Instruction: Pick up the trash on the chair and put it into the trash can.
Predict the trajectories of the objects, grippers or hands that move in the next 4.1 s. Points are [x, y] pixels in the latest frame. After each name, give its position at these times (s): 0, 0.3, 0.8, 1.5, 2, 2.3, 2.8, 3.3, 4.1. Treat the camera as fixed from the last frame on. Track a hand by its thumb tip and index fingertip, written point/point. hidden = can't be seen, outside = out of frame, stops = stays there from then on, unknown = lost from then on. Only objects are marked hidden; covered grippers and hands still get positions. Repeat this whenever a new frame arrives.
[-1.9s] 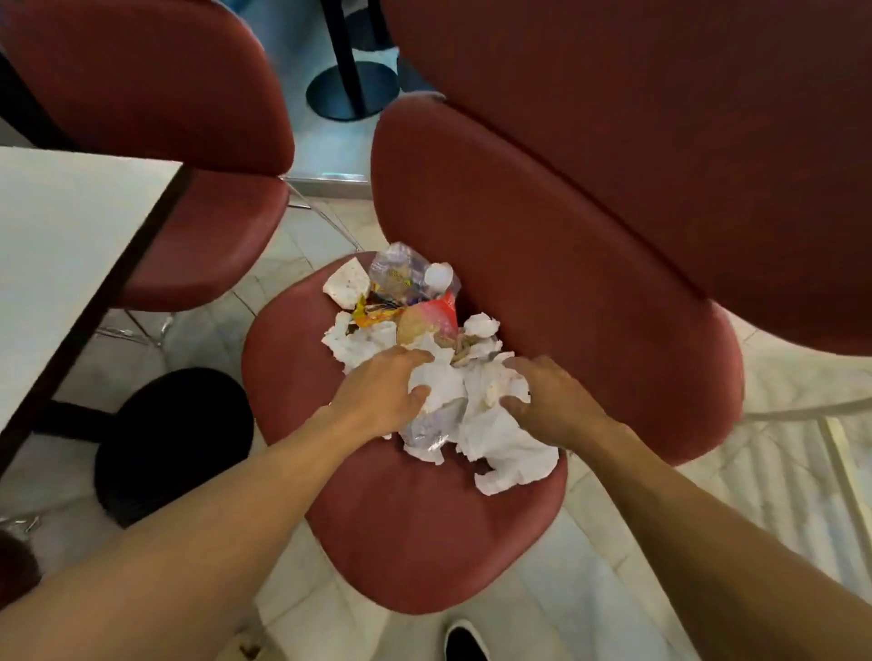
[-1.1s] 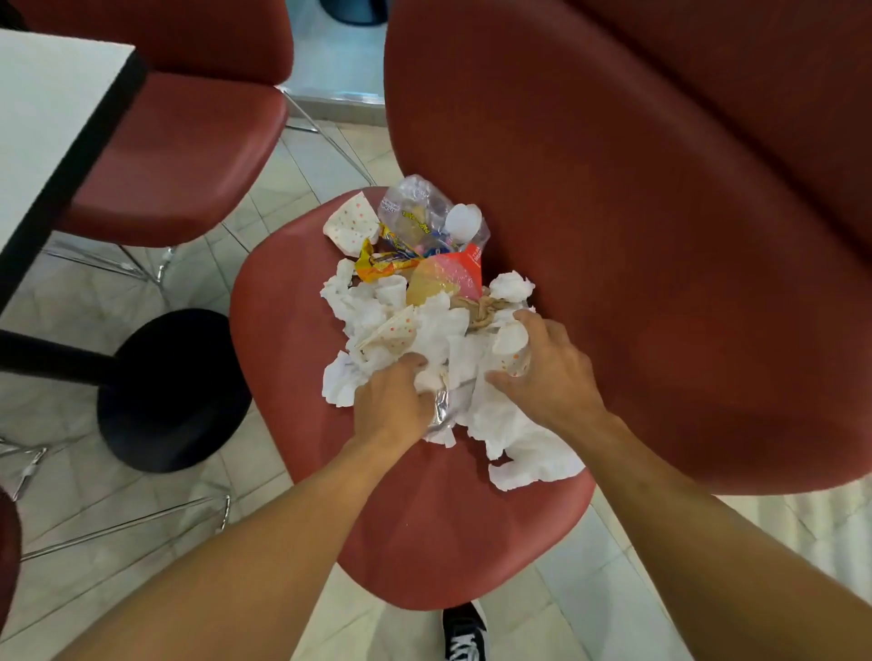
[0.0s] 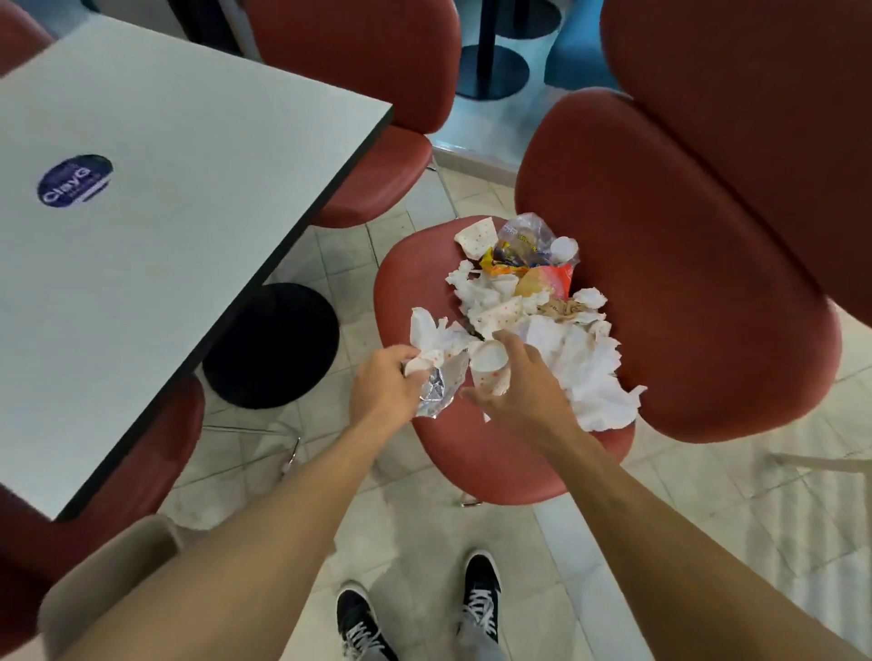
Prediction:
silver foil wrapper with tissue: [435, 365] [326, 414] [163, 587] [185, 575] [185, 575] hidden hidden hidden hidden
small white paper cup: [489, 365] [358, 409] [163, 551] [96, 648] hidden hidden hidden hidden hidden
crumpled white tissue: [589, 361] [589, 361] [589, 361] [589, 361] [589, 361] [589, 361] [589, 361] [594, 385] [491, 380]
large white tissue: [604, 403] [604, 403] [604, 403] [604, 403] [604, 403] [604, 403] [604, 403] [605, 401] [574, 364]
left hand: [423, 367]/[426, 353] [286, 429]/[289, 419] [72, 625]/[78, 615] [59, 628]/[63, 615] [231, 510]/[234, 493] [379, 434]/[379, 419] [561, 378]/[564, 355] [591, 367]/[608, 364] [493, 370]/[499, 365]
right hand: [465, 385]/[492, 328] [324, 443]/[346, 381] [105, 608]/[146, 518] [95, 610]/[100, 528] [284, 500]/[297, 435] [442, 439]/[456, 389] [595, 410]/[618, 375] [625, 405]/[620, 384] [596, 378]/[584, 362]

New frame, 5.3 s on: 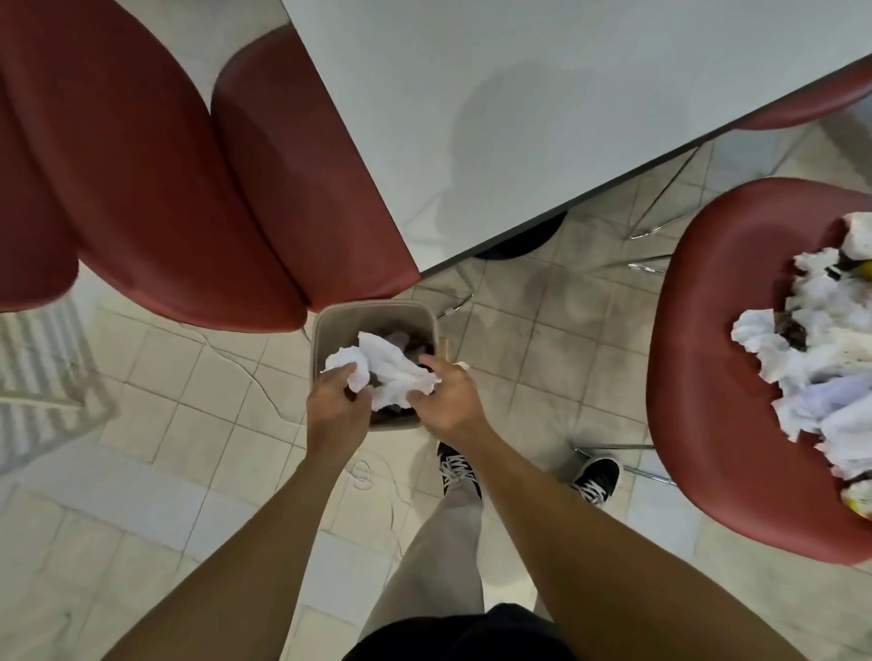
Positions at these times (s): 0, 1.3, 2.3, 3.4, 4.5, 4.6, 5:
small white tissue wad: hidden [869, 420] outside [807, 388] [360, 377] [338, 381] [357, 360]
flat white napkin: [850, 436] [850, 436] [850, 436] outside [427, 365] [403, 363] [397, 370]
left hand: [365, 387]/[359, 368] [758, 395]/[764, 376] outside [789, 367]/[821, 371] [362, 391]/[351, 356] [352, 388]/[332, 356] [377, 391]/[373, 362]
right hand: [415, 392]/[417, 365] [842, 454]/[849, 435] outside outside [449, 368]/[437, 357] [416, 372]/[406, 355] [423, 383]/[418, 351]

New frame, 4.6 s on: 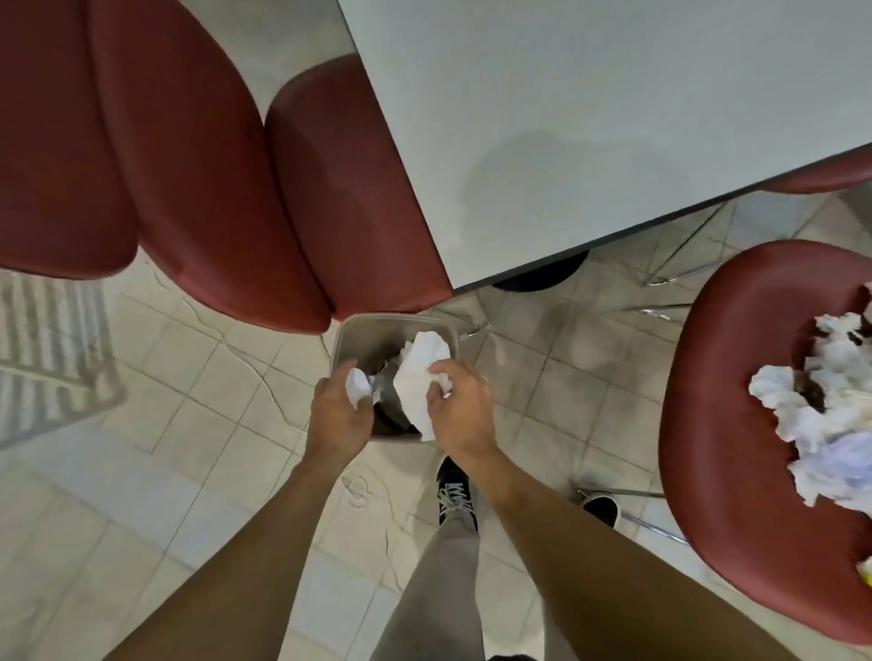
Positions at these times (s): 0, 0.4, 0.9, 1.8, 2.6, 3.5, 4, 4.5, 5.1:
small white tissue wad: [357, 387] [378, 369] hidden hidden hidden hidden hidden hidden hidden
flattened polka-dot paper cup: outside outside outside outside outside [827, 461] [588, 384] [399, 367] hidden
yellow-green sauce container: [865, 571] [865, 571] [865, 571] [841, 566] [786, 558] [759, 501] [613, 414] [455, 385] [419, 365]
left hand: [370, 396]/[354, 362] [394, 401]/[392, 372] [520, 407]/[527, 387] outside outside [797, 488]/[838, 419] [577, 420]/[583, 348] [421, 401]/[376, 340] [459, 410]/[440, 359]
right hand: [435, 386]/[427, 369] [441, 398]/[438, 366] [623, 435]/[628, 402] outside outside [850, 527]/outside [646, 439]/[665, 412] [447, 403]/[461, 370] [511, 419]/[521, 377]

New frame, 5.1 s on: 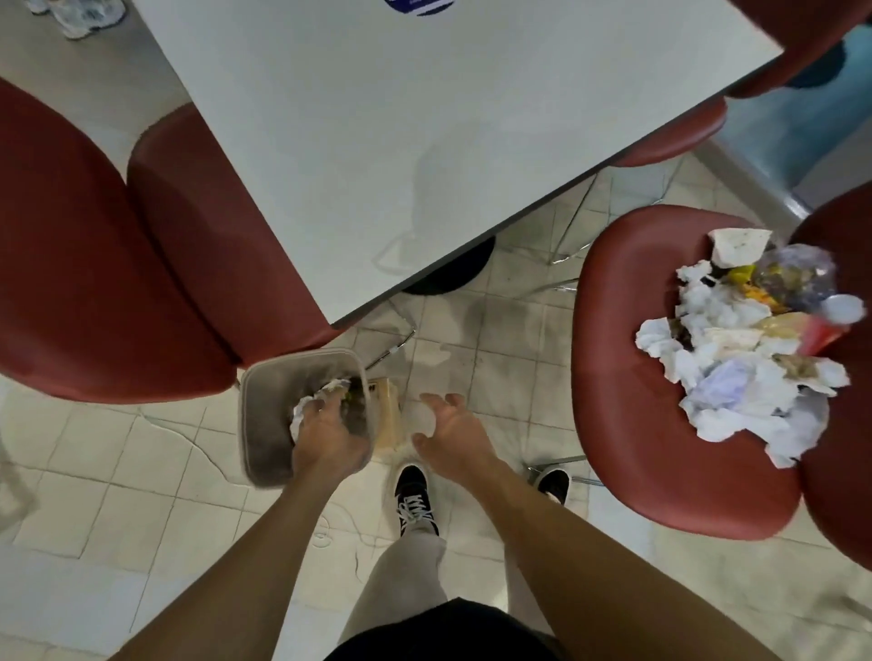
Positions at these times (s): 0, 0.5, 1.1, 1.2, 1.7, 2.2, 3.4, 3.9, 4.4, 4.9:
crumpled lavender paper: [719, 386] [719, 386] [719, 386] [719, 386] [734, 396] [744, 394] [289, 436] [277, 439] [348, 438] [348, 438]
white tissue piece: [715, 424] [715, 424] [715, 424] [715, 424] [710, 429] [753, 439] [352, 411] [328, 418] hidden hidden
left hand: [370, 435]/[344, 390] [569, 420]/[556, 368] [737, 407]/[751, 372] [731, 399]/[762, 373] [720, 398]/[741, 379] [723, 406]/[751, 376] [302, 450]/[287, 402] [291, 449]/[288, 419] [461, 410]/[467, 383] [719, 371]/[727, 347]
right hand: [417, 433]/[422, 389] [645, 441]/[653, 411] [726, 432]/[751, 421] [722, 424]/[750, 417] [740, 442]/[737, 434] [800, 455]/[790, 445] [370, 415]/[355, 412] [359, 412]/[353, 399] [621, 416]/[612, 399] [801, 417]/[797, 397]

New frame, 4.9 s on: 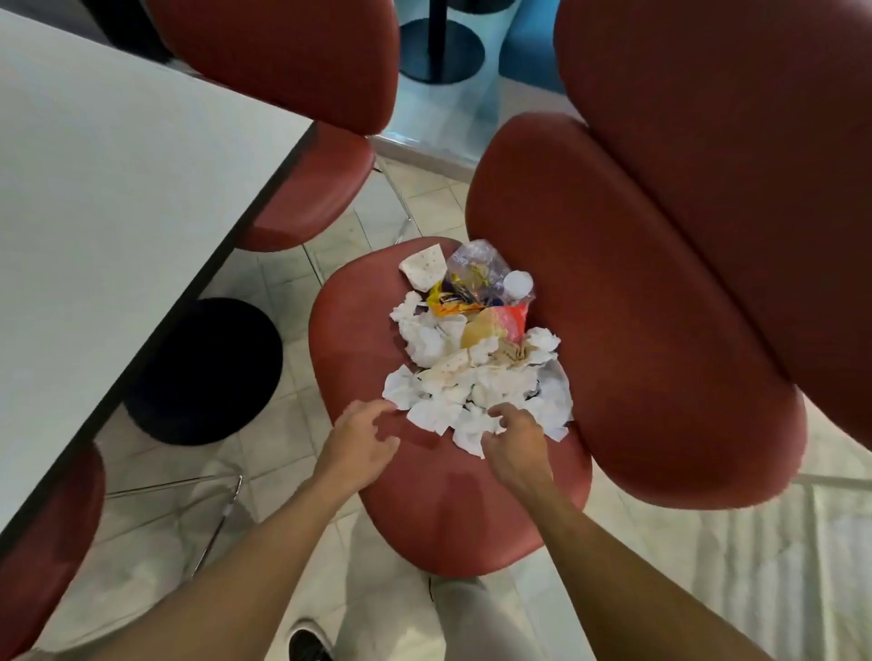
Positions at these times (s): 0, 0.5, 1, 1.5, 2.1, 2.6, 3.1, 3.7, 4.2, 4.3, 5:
crushed polka-dot paper cup: [447, 369] [447, 369] [443, 375] [409, 409] [239, 535] outside outside outside stops
crumpled white napkin: [501, 387] [501, 387] [483, 382] [477, 399] [279, 560] outside outside hidden hidden hidden hidden
left hand: [398, 441]/[399, 409] [449, 372]/[447, 343] [438, 373]/[441, 372] [404, 423]/[406, 416] [177, 619]/[187, 598] outside outside outside [314, 496]/[313, 472] [354, 456]/[350, 430] [390, 431]/[406, 417]
right hand: [488, 436]/[486, 412] [488, 387]/[494, 350] [499, 387]/[496, 362] [481, 414]/[481, 386] [280, 562]/[288, 526] outside outside outside/[155, 608] [407, 469]/[410, 438] [424, 448]/[428, 415] [444, 431]/[435, 414]

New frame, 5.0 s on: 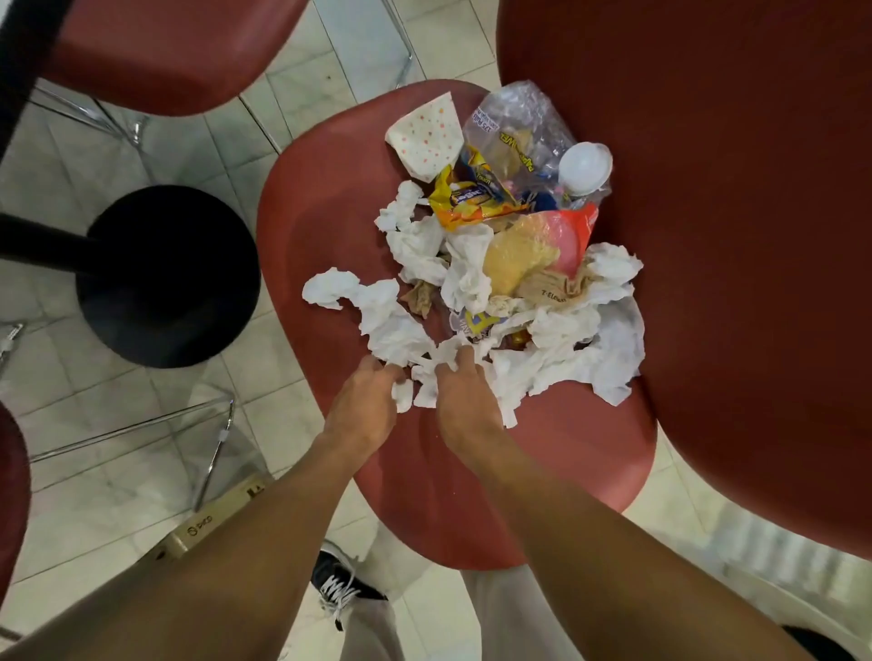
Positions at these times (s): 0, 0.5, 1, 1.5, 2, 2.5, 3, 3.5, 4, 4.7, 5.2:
small crumpled white tissue: [403, 393] [367, 444] [234, 551] outside outside hidden hidden hidden hidden hidden hidden
thin white tissue scrap: [444, 365] [451, 415] [351, 504] outside outside outside hidden hidden hidden hidden hidden
twisted white tissue: [390, 323] [390, 323] [390, 323] [390, 323] [390, 323] [390, 323] [390, 323] [390, 323] [390, 323] [399, 336] [388, 366]
left hand: [382, 398]/[404, 375] [355, 448]/[371, 426] [220, 560]/[224, 530] outside outside outside outside outside/[89, 647] [360, 392]/[346, 352] [388, 337]/[388, 306] [367, 366]/[374, 340]
right hand: [457, 397]/[445, 369] [469, 424]/[456, 414] [378, 529]/[366, 518] outside outside outside outside [194, 647]/[195, 590] [417, 432]/[423, 388] [436, 387]/[426, 362] [455, 396]/[436, 382]

